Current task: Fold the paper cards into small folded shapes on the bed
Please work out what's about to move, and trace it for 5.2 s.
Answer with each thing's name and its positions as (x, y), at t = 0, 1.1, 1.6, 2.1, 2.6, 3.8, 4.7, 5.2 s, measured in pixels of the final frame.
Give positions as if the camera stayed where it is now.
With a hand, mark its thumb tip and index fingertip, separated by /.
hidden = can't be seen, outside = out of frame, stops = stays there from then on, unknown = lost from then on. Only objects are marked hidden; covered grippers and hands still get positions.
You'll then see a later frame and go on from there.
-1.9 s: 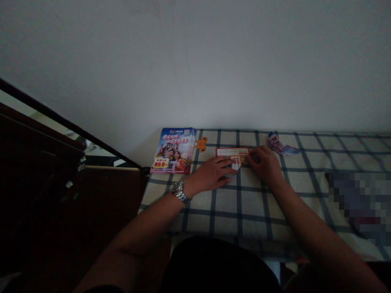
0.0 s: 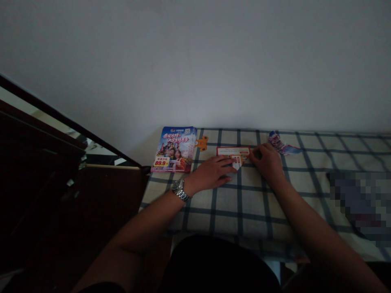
partly folded colorful paper flyer: (235, 156) (234, 156) (232, 153) (233, 153) (231, 162) stops
left hand: (231, 179)/(236, 173) (231, 180)/(237, 172) (232, 176)/(237, 163) (230, 173)/(232, 160) (230, 174)/(234, 160) (230, 173)/(232, 162) (229, 170)/(230, 163) (228, 164)/(229, 159)
right hand: (252, 153)/(253, 155) (242, 162)/(237, 158) (240, 164)/(236, 161) (236, 170)/(231, 164) (241, 164)/(234, 155) (237, 169)/(232, 163) (237, 167)/(233, 166) (235, 163)/(234, 159)

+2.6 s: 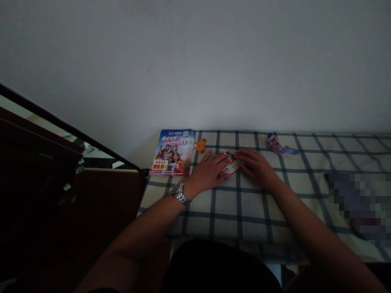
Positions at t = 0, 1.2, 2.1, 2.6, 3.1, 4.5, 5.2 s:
left hand: (229, 176)/(233, 162) (229, 175)/(231, 164) (228, 172)/(229, 165) (227, 166)/(228, 161) (227, 168)/(230, 164) (230, 170)/(230, 167) (228, 171)/(230, 167)
right hand: (240, 166)/(233, 157) (236, 171)/(231, 165) (236, 169)/(232, 168) (234, 165)/(232, 161) (234, 165)/(232, 162) stops

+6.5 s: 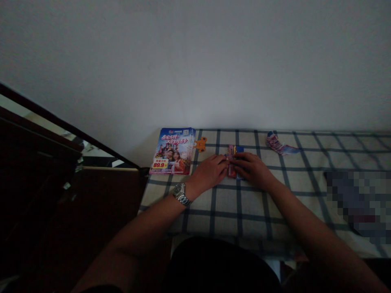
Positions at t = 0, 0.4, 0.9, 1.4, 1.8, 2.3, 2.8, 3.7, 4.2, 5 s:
right hand: (236, 168)/(230, 162) (236, 167)/(231, 162) (236, 168)/(231, 163) (236, 167)/(231, 163) (239, 165)/(233, 163) (239, 166)/(234, 164) (239, 165)/(234, 164) (238, 159)/(236, 159) (238, 158)/(237, 158) (237, 146)/(237, 148)

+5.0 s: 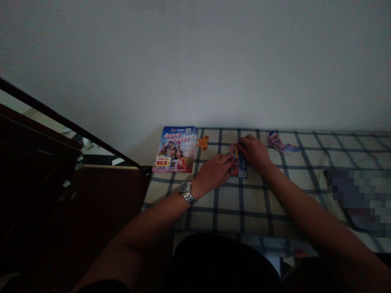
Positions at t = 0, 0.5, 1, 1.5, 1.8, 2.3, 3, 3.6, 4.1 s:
right hand: (239, 144)/(238, 147) (239, 144)/(239, 145) (239, 159)/(238, 158) (239, 159)/(239, 159) (238, 159)/(238, 159) (239, 163)/(238, 161) (238, 154)/(238, 155) (239, 161)/(238, 160) (239, 160)/(238, 159)

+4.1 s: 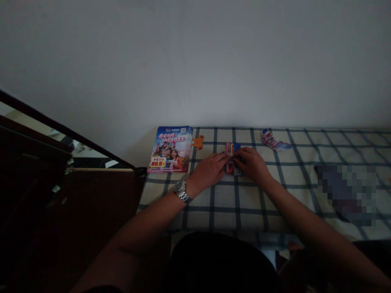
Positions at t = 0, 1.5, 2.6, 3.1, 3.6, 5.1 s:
right hand: (235, 159)/(233, 158) (234, 172)/(232, 163) (234, 163)/(233, 161) (234, 172)/(233, 163) (235, 166)/(234, 162) (234, 142)/(234, 142)

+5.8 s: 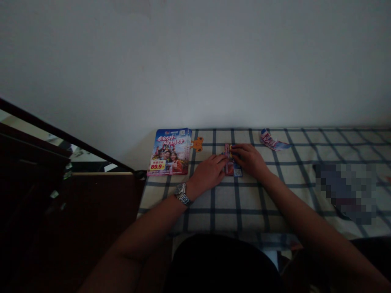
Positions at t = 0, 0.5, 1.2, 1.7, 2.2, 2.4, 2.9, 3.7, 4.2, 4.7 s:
partly folded colorful paper flyer: (232, 160) (232, 159) (225, 154) (225, 154) (226, 154) (226, 153) (225, 153) (226, 154) stops
left hand: (224, 170)/(230, 161) (231, 170)/(232, 160) (223, 166)/(225, 153) (222, 163)/(224, 155) (223, 166)/(224, 154) (220, 164)/(224, 155) (218, 159)/(223, 155) (214, 154)/(213, 147) (213, 156)/(215, 148) (222, 163)/(225, 158)
right hand: (233, 156)/(229, 152) (234, 156)/(229, 151) (234, 158)/(230, 154) (234, 160)/(230, 154) (235, 159)/(230, 156) (236, 158)/(231, 156) (237, 158)/(233, 154) (241, 153)/(240, 153) (238, 156)/(236, 146) (235, 158)/(234, 154)

